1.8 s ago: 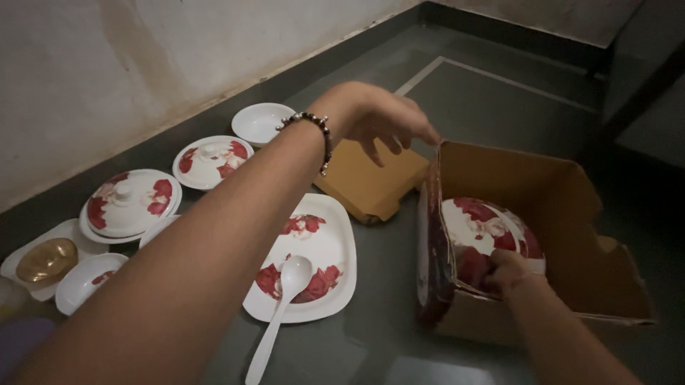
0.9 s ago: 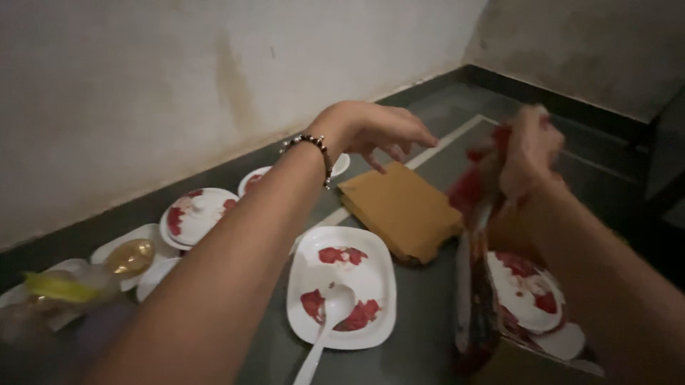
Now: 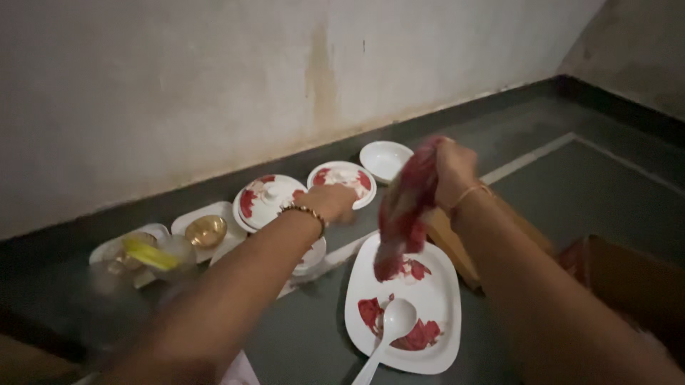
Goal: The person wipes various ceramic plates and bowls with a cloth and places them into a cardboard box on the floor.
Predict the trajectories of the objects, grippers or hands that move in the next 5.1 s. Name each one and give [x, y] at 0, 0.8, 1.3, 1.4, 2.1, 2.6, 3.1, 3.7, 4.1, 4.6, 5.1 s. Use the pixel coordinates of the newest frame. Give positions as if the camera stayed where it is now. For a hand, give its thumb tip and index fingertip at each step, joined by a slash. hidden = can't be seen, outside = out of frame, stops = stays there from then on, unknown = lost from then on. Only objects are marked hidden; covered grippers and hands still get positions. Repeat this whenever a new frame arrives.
red and white striped cloth: [407, 205] [390, 212] [398, 213] [397, 224] [386, 138] outside [403, 41] [357, 25] [367, 19] [384, 68] [415, 33]
small white floral bowl: [310, 252] [301, 243] [291, 255] [305, 261] [322, 42] outside outside outside outside outside outside
left hand: [342, 216]/[344, 207] [316, 257]/[323, 253] [317, 261]/[313, 248] [321, 252]/[314, 238] outside/[320, 8] outside outside outside outside outside outside
right hand: [439, 146]/[422, 146] [413, 150]/[404, 161] [413, 151]/[415, 154] [416, 148]/[415, 154] [435, 29]/[421, 31] outside outside outside outside outside outside

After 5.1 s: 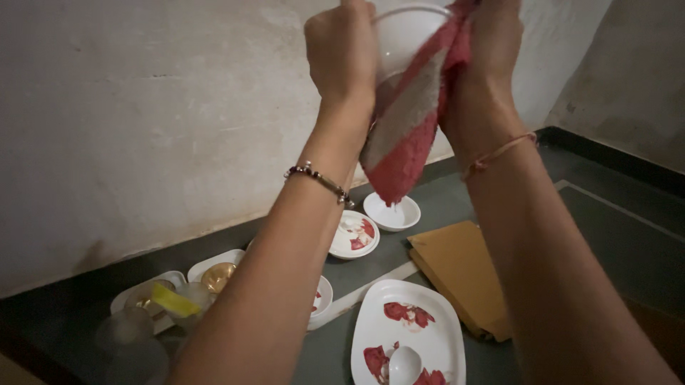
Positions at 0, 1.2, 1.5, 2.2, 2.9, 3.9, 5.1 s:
red and white striped cloth: [412, 123] [400, 132] [407, 147] [405, 153] [413, 155] [392, 142] [470, 133]
small white floral bowl: [407, 51] [396, 63] [403, 57] [398, 51] [389, 117] [394, 40] [458, 48]
left hand: outside/[364, 44] outside/[371, 54] outside/[385, 33] outside [401, 3]/[390, 66] outside/[339, 24] outside/[492, 25]
right hand: outside/[456, 14] outside/[400, 42] outside/[414, 36] outside/[424, 14] [417, 23]/[418, 60] outside [526, 1]/[498, 2]

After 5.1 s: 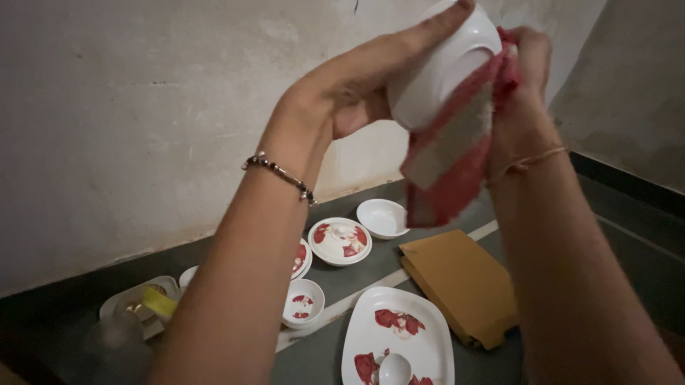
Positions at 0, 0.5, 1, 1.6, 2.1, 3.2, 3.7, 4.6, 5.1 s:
red and white striped cloth: [458, 144] [396, 109] [381, 151] [427, 159] [407, 158] [375, 144] [431, 154] [404, 143] [375, 140]
small white floral bowl: [444, 64] [417, 24] [399, 27] [424, 58] hidden [424, 12] [414, 61] [391, 72] [365, 45]
left hand: [456, 7]/[476, 44] outside/[457, 29] outside outside/[464, 41] outside/[478, 28] outside/[457, 37] outside/[439, 53] outside/[383, 30] [297, 7]/[329, 9]
right hand: [509, 22]/[483, 22] outside/[439, 8] [438, 17]/[426, 5] outside/[448, 19] outside outside outside/[455, 23] outside/[408, 22] outside/[417, 3]

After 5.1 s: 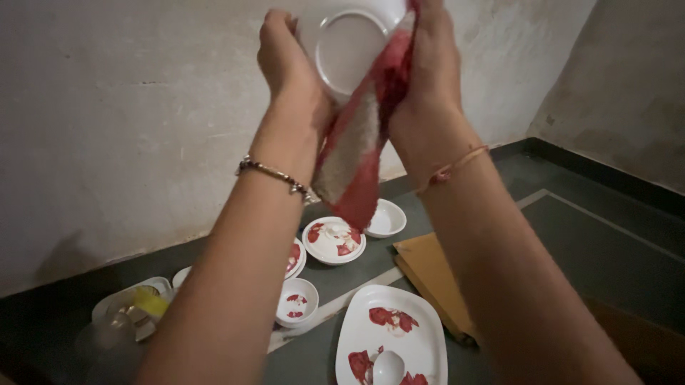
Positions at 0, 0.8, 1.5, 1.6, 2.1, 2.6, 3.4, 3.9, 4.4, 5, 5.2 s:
red and white striped cloth: [362, 139] [353, 123] [365, 130] [366, 142] [389, 131] [372, 139] [365, 156] [374, 114] [356, 160] [362, 143] [359, 142]
small white floral bowl: [351, 45] [349, 42] [346, 40] [345, 45] [362, 58] [354, 64] [347, 78] [346, 67] [349, 63] [383, 59] [357, 52]
left hand: [282, 7]/[315, 9] outside/[357, 27] outside/[375, 27] outside/[370, 26] outside/[368, 50] outside/[381, 43] [339, 7]/[372, 59] outside/[389, 44] outside/[377, 46] [381, 12]/[400, 48] outside/[386, 42]
right hand: outside/[400, 2] outside/[364, 18] [335, 57]/[331, 46] [334, 79]/[328, 70] [374, 39]/[373, 25] [355, 98]/[351, 79] [347, 105]/[338, 82] [338, 88]/[339, 43] [348, 85]/[349, 47] [396, 39]/[381, 33] [378, 33]/[365, 27]

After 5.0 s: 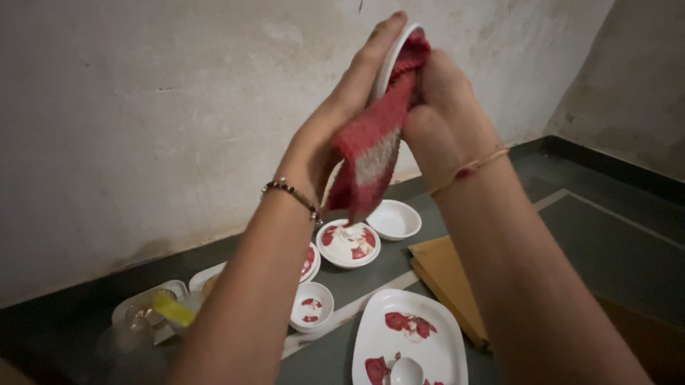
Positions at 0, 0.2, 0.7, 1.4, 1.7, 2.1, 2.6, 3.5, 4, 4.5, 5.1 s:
red and white striped cloth: [375, 144] [372, 144] [390, 143] [381, 168] [419, 58] [343, 176] [344, 142] [372, 162] [436, 164] [566, 245] outside
small white floral bowl: [396, 60] [370, 53] [365, 69] [363, 84] [358, 86] [355, 55] hidden hidden [388, 55] [540, 164] [621, 358]
left hand: [394, 13]/[414, 48] [364, 1]/[399, 42] outside/[393, 45] [348, 17]/[391, 57] [350, 11]/[392, 52] outside/[375, 48] [346, 11]/[385, 48] [399, 32]/[392, 32] [346, 22]/[355, 25] [478, 134]/[462, 121] [593, 322]/[589, 297]
right hand: [409, 38]/[394, 33] [391, 34]/[378, 28] [381, 88]/[360, 72] [369, 119]/[349, 104] [372, 83]/[348, 57] [350, 67]/[360, 59] [374, 17]/[358, 36] [419, 56]/[395, 71] [429, 100]/[413, 120] [545, 183]/[537, 216] [623, 379]/outside

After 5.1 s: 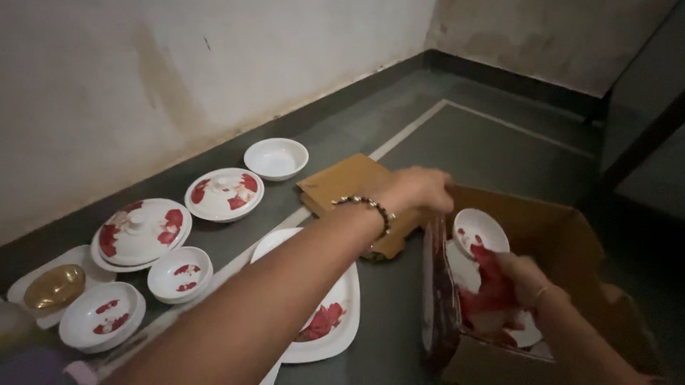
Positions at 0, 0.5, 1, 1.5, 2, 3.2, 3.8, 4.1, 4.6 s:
red and white striped cloth: [490, 291] [487, 309] [496, 312] [494, 214] [356, 103] [297, 219] [165, 143] [121, 88] [208, 106]
small white floral bowl: [479, 234] [479, 268] [481, 273] [481, 278] hidden hidden hidden hidden hidden
small white floral bowl: [102, 314] [102, 314] [102, 314] [102, 314] [102, 314] [97, 318] [146, 103] [129, 76] outside
left hand: [447, 209]/[446, 187] [390, 246]/[384, 239] [339, 241]/[337, 220] [259, 217]/[261, 202] [164, 238]/[158, 225] [131, 282]/[117, 274] [159, 65]/[189, 70] outside outside
right hand: [484, 251]/[481, 260] [490, 285]/[474, 289] [495, 289]/[495, 294] [470, 171]/[480, 180] [309, 69]/[334, 73] [246, 124]/[265, 129] [149, 68]/[138, 65] outside outside

